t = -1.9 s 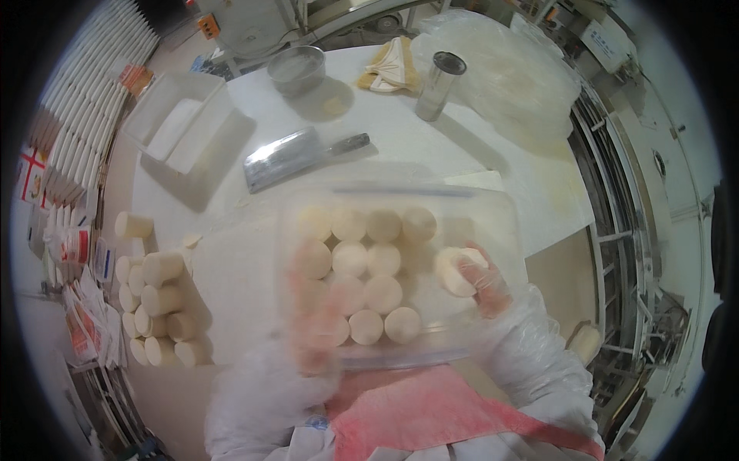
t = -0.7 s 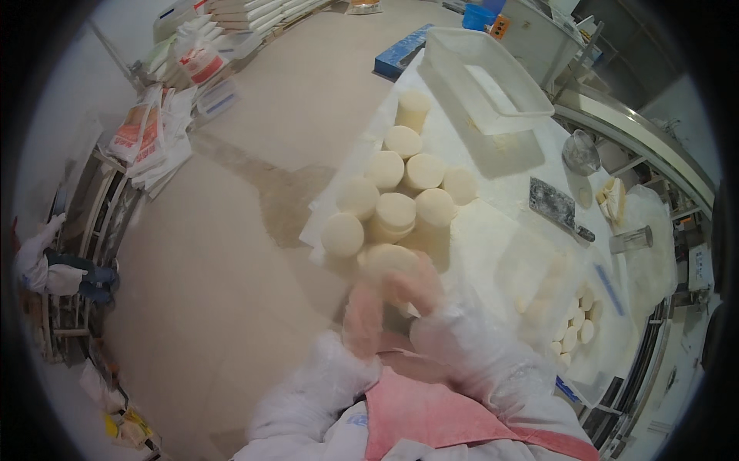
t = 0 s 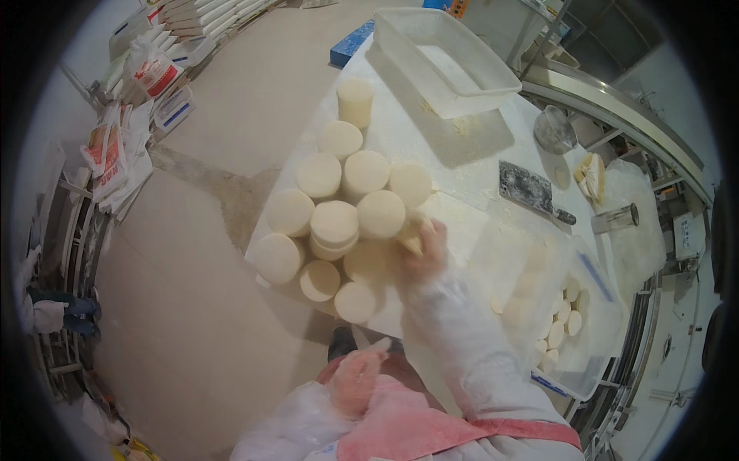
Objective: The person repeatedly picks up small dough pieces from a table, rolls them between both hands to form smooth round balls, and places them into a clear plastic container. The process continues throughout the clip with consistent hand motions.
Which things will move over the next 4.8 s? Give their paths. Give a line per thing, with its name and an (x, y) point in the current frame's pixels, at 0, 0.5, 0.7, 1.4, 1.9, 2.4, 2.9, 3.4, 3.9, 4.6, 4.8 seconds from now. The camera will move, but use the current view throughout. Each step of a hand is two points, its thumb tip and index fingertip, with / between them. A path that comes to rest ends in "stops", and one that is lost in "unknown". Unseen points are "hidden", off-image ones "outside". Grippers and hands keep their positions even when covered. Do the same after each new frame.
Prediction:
clear plastic container with blue handles: (562, 317) (562, 317) (562, 317) (562, 317) (562, 317) (562, 317) (562, 317) (562, 317) (576, 326) (569, 324) (569, 324)
stack of round dough wrappers: (411, 235) (486, 336) (587, 359) (570, 350) stops
stack of round dough wrappers: (354, 302) (354, 302) (354, 302) (354, 302) (371, 303) (371, 302) (403, 289) (535, 360) (548, 372) (555, 374) (557, 375)
stack of round dough wrappers: (365, 263) (365, 263) (365, 263) (365, 263) (365, 263) (365, 263) (365, 263) (365, 263) (365, 263) (394, 267) (427, 286)
left hand: (369, 362)/(375, 358) (480, 326)/(479, 306) (531, 344)/(525, 309) (487, 380)/(487, 352) (332, 339)/(342, 337) (352, 322)/(351, 312) (360, 356)/(366, 348) (514, 356)/(514, 322) (526, 334)/(533, 298) (399, 301)/(390, 285) (394, 329)/(390, 310)
right hand: (408, 254)/(423, 229) (490, 358)/(507, 317) (582, 363)/(587, 338) (577, 338)/(574, 330) (384, 298)/(389, 288) (367, 312)/(383, 291) (412, 307)/(426, 286) (523, 375)/(544, 337) (547, 378)/(544, 363) (392, 271)/(414, 246) (414, 289)/(442, 256)

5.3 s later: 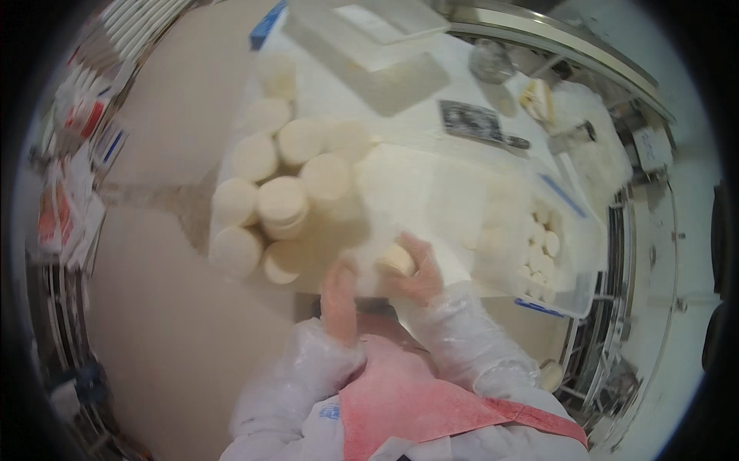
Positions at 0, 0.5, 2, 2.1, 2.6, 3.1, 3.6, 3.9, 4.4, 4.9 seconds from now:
clear plastic container with blue handles: (540, 242) (560, 242) (541, 255) (541, 255) (541, 255) (551, 255) (547, 253) (547, 253) (547, 253) (570, 259)
stack of round dough wrappers: (396, 259) (578, 250) hidden hidden (569, 249) stops
stack of round dough wrappers: (283, 262) (283, 262) (370, 271) (382, 277) (580, 280) (549, 279) (568, 274) stops
stack of round dough wrappers: (327, 179) (327, 179) (327, 179) (327, 179) (327, 179) (327, 179) (358, 189) (419, 205) (445, 229) (581, 299)
left hand: (349, 279)/(356, 270) (507, 270)/(506, 229) (310, 320)/(318, 311) (314, 316)/(322, 309) (509, 267)/(502, 226) (497, 274)/(498, 237) (374, 246)/(352, 224) (390, 269)/(380, 237) (393, 247)/(392, 239) (519, 268)/(523, 233)
right hand: (381, 272)/(399, 232) (582, 244)/(571, 242) (356, 271)/(374, 246) (364, 275)/(383, 250) (582, 276)/(577, 267) (549, 274)/(550, 271) (352, 196)/(354, 194) (405, 222)/(423, 201) (418, 245)/(446, 220) (569, 300)/(566, 294)

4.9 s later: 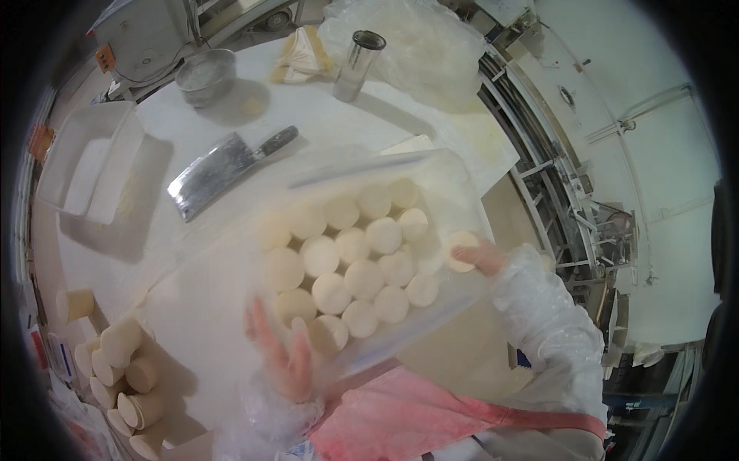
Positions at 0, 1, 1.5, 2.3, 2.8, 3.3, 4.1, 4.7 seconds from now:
clear plastic container with blue handles: (364, 263) (291, 294) (291, 294) (373, 254) (362, 266) (354, 283) (354, 283) (402, 271)
stack of round dough wrappers: (462, 251) hidden hidden (440, 260) stops
stack of round dough wrappers: (120, 340) (126, 330) (140, 299) (463, 272) (462, 283) stops
stack of round dough wrappers: hidden hidden (132, 323) (132, 323) (132, 323) (150, 293) (182, 322) (476, 239)
left hand: (291, 341)/(253, 308) (155, 351)/(148, 341) (199, 404)/(187, 388) (295, 336)/(271, 294) (303, 369)/(274, 353) (214, 437)/(204, 430) (212, 420)/(205, 409) (314, 318)/(287, 283)
right hand: (452, 253)/(449, 237) (138, 333)/(142, 306) (170, 299)/(161, 276) (473, 282)/(449, 265) (446, 236)/(442, 220) (149, 303)/(155, 281) (182, 332)/(176, 290) (485, 230)/(469, 227)

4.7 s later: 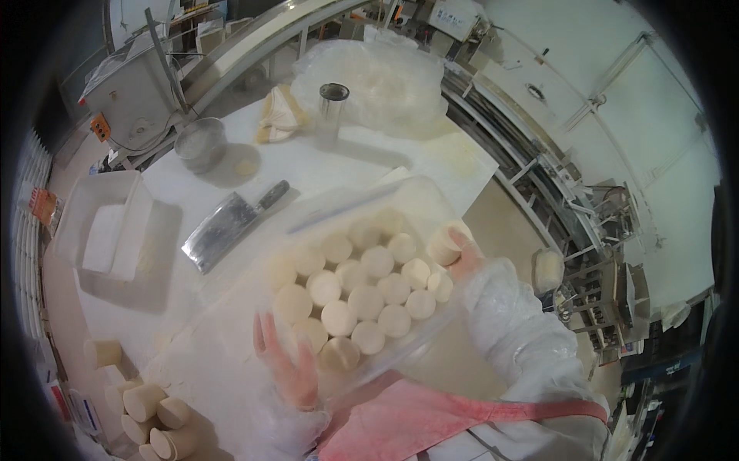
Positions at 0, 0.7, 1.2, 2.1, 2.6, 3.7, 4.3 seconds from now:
clear plastic container with blue handles: (364, 288) (375, 280) (447, 194) (477, 148) stops
clear plastic container with blue handles: hidden hidden hidden (576, 437) outside (401, 278) (312, 276)
stack of round dough wrappers: (447, 243) (420, 249) (420, 249) hidden hidden hidden hidden
left hand: (301, 344)/(271, 317) (270, 353)/(257, 340) (408, 235)/(399, 233) (515, 232)/(512, 227) (538, 409)/(534, 407) (399, 346)/(389, 343) (225, 422)/(204, 418)
right hand: (451, 232)/(439, 235) (465, 271)/(467, 262) (488, 180)/(488, 178) (504, 397)/(502, 398) outside (504, 321)/(494, 317) (199, 373)/(216, 375)

